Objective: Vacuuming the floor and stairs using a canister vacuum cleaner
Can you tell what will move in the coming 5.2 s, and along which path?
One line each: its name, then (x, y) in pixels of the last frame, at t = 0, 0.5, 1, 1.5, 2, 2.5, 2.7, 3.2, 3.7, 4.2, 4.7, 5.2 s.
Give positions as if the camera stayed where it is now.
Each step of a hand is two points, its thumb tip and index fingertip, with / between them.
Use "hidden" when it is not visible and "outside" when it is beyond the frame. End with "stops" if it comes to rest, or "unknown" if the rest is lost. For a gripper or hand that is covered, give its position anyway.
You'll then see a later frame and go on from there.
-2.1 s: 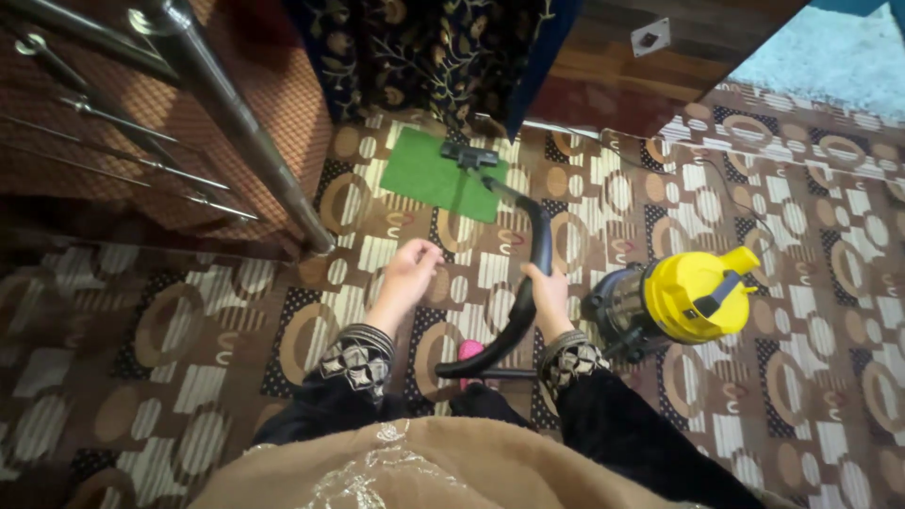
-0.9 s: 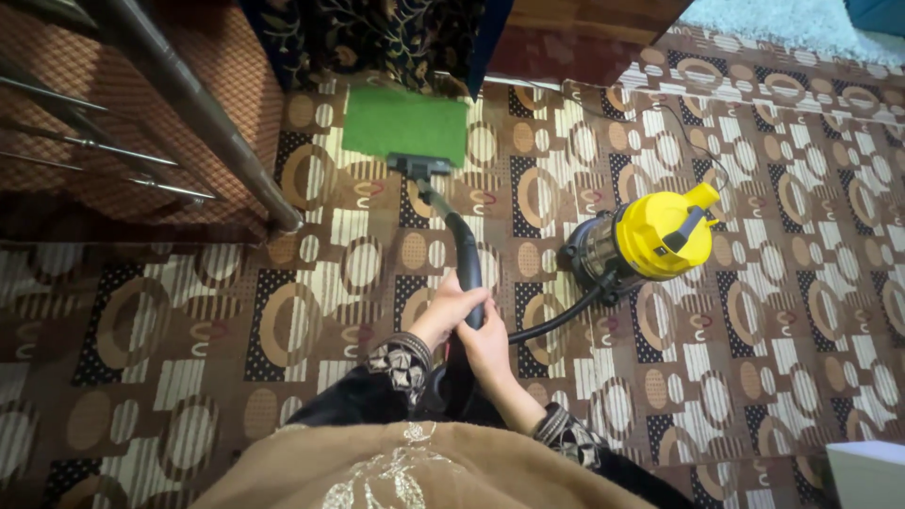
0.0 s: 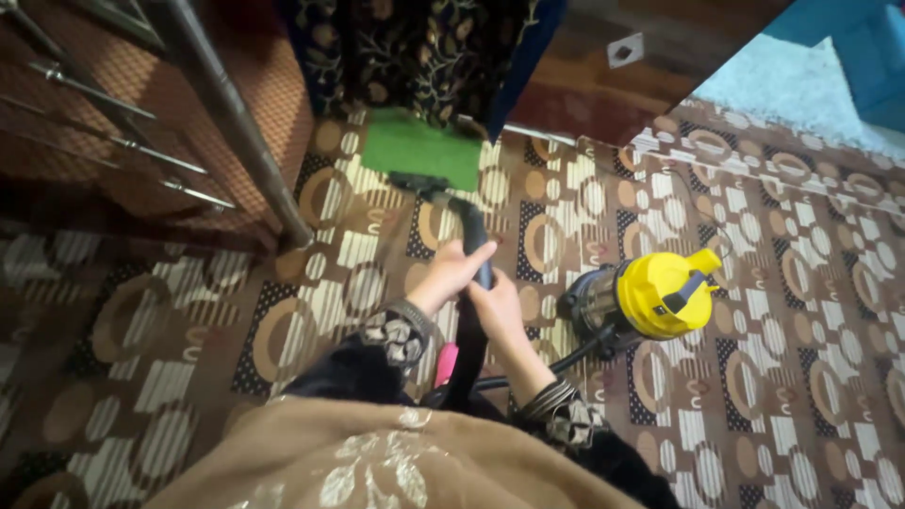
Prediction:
vacuum wand with black hose and floor nozzle: (474, 229) (480, 244) (509, 264) (548, 288) (651, 321) (633, 299) (634, 300) (763, 349) (751, 361) (728, 337) (729, 333) (789, 369)
left hand: (494, 241)/(474, 254) (456, 255)/(454, 265) (452, 269)/(456, 275) (454, 267)/(457, 268) (525, 293)/(519, 292) (530, 309)/(524, 305) (535, 313)/(530, 309) (588, 309)/(585, 310) (613, 322)/(611, 325) (665, 323)/(655, 324) (650, 330)/(643, 331) (646, 336)/(640, 338)
right hand: (459, 281)/(470, 278) (467, 291)/(477, 286) (495, 294)/(503, 291) (532, 319)/(542, 297) (659, 354)/(653, 309) (638, 323)/(634, 286) (639, 320)/(634, 285) (779, 403)/(768, 348) (786, 433)/(771, 372) (726, 384)/(737, 339) (727, 363)/(734, 327) (804, 416)/(806, 370)

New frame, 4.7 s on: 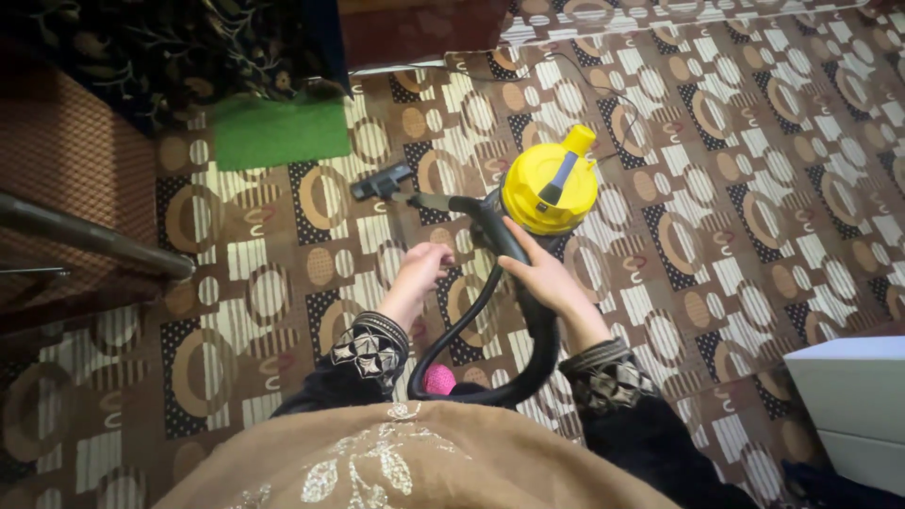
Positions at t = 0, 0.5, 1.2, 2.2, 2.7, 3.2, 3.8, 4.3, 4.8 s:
vacuum wand with black hose and floor nozzle: (492, 226) (526, 247) (512, 244) (460, 265) (339, 259) (264, 233) (109, 146) (46, 134) outside
left hand: (447, 249)/(449, 252) (444, 257)/(447, 260) (430, 256)/(433, 260) (388, 263)/(396, 268) (270, 298)/(282, 296) (239, 249)/(249, 249) (119, 171)/(135, 167) (68, 161)/(86, 159) outside/(3, 126)
right hand: (494, 259)/(502, 217) (542, 292)/(549, 240) (503, 281)/(521, 247) (501, 317)/(494, 265) (382, 290)/(372, 262) (309, 274)/(298, 225) (165, 182)/(149, 138) (119, 170)/(79, 131) (59, 85)/(16, 48)

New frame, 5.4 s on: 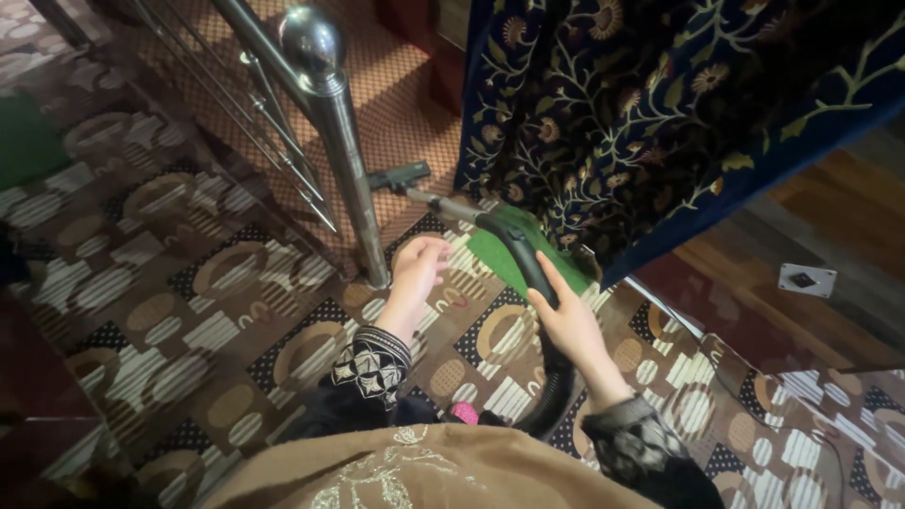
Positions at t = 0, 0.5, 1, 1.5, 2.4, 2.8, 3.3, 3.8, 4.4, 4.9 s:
vacuum wand with black hose and floor nozzle: (515, 243) (472, 213) (532, 240) (477, 187) (517, 194) (518, 176) (561, 165) (516, 146) (426, 129) (476, 137)
left hand: (439, 247)/(447, 247) (394, 235)/(402, 234) (420, 243)/(429, 243) (393, 225)/(400, 224) (430, 201)/(437, 201) (423, 177)/(428, 178) (456, 127)/(454, 126) (457, 128)/(455, 126) (431, 150)/(427, 148) (474, 163)/(467, 161)
right hand: (529, 296)/(537, 255) (473, 252)/(484, 214) (546, 292)/(560, 256) (481, 227)/(495, 196) (514, 237)/(535, 218) (512, 213)/(525, 204) (567, 226)/(582, 197) (533, 196)/(545, 168) (434, 166)/(445, 146) (490, 178)/(498, 153)

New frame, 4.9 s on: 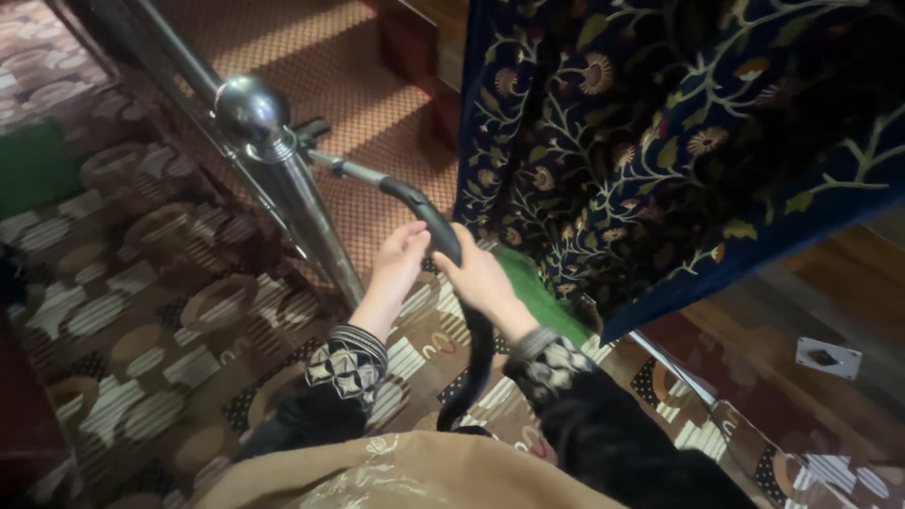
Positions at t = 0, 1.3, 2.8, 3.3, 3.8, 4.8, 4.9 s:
vacuum wand with black hose and floor nozzle: (421, 209) (437, 171) (521, 106) (536, 201) (569, 411) outside outside
left hand: (426, 232)/(423, 226) (411, 199)/(416, 196) (467, 149)/(472, 155) (522, 236)/(537, 260) (574, 404)/(588, 457) outside outside
right hand: (432, 254)/(448, 225) (450, 224)/(471, 188) (530, 146)/(544, 122) (529, 253)/(566, 228) (521, 471)/(584, 472) outside outside

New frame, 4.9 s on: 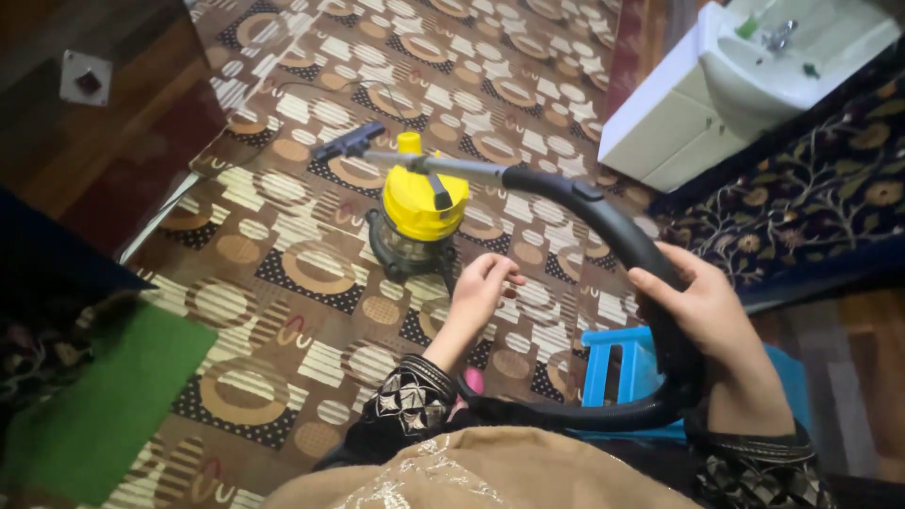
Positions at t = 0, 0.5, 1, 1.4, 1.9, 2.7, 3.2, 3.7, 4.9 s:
vacuum wand with black hose and floor nozzle: (583, 198) (660, 109) (686, 131) (706, 142) (700, 117) (661, 126) (691, 117) (692, 72) (631, 4)
yellow-lidded vacuum canister: (423, 206) (423, 206) (423, 206) (571, 115) (537, 66) (378, 159) stops
left hand: (508, 263)/(516, 271) (536, 169)/(537, 177) (572, 132)/(568, 135) (650, 105)/(648, 111) (688, 101)/(681, 113) (654, 116)/(645, 130) (688, 95)/(676, 111) (670, 56)/(665, 68) outside
right hand: (633, 277)/(633, 253) (684, 162)/(691, 145) (705, 167)/(708, 160) (721, 177)/(725, 174) (697, 139)/(701, 146) (659, 142)/(670, 154) (698, 141)/(706, 146) (693, 92)/(695, 96) (624, 12)/(628, 23)

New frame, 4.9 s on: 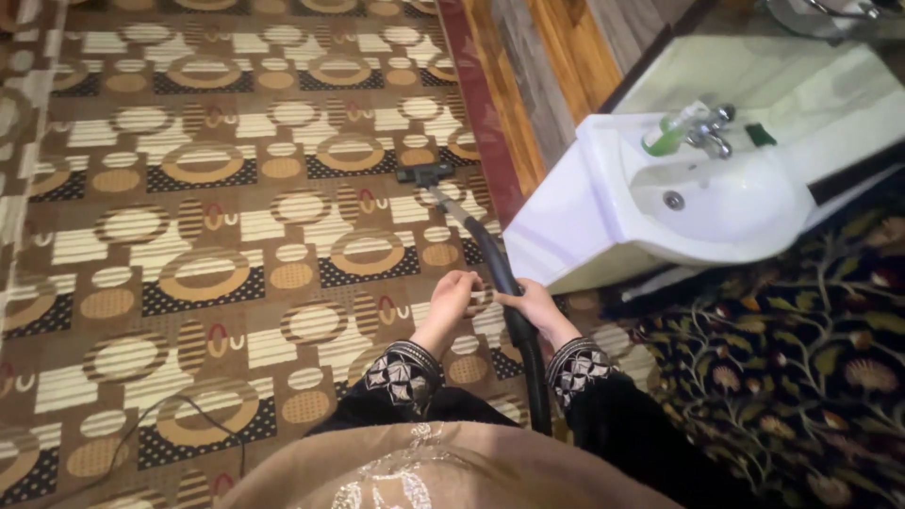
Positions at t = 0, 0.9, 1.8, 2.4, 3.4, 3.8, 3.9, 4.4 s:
vacuum wand with black hose and floor nozzle: (492, 254) (512, 280) (541, 296) (480, 256) (498, 296) (449, 268) (446, 265) (488, 320)
left hand: (476, 276)/(481, 284) (499, 309)/(497, 314) (541, 322)/(537, 324) (483, 306)/(478, 307) (492, 310)/(488, 312) (458, 310)/(455, 312) (453, 305)/(450, 307) (455, 289)/(450, 292)
right hand: (491, 291)/(502, 284) (521, 320)/(528, 326) (558, 343)/(570, 345) (492, 297)/(508, 301) (533, 345)/(544, 341) (473, 313)/(488, 306) (471, 310)/(486, 306) (530, 366)/(543, 354)

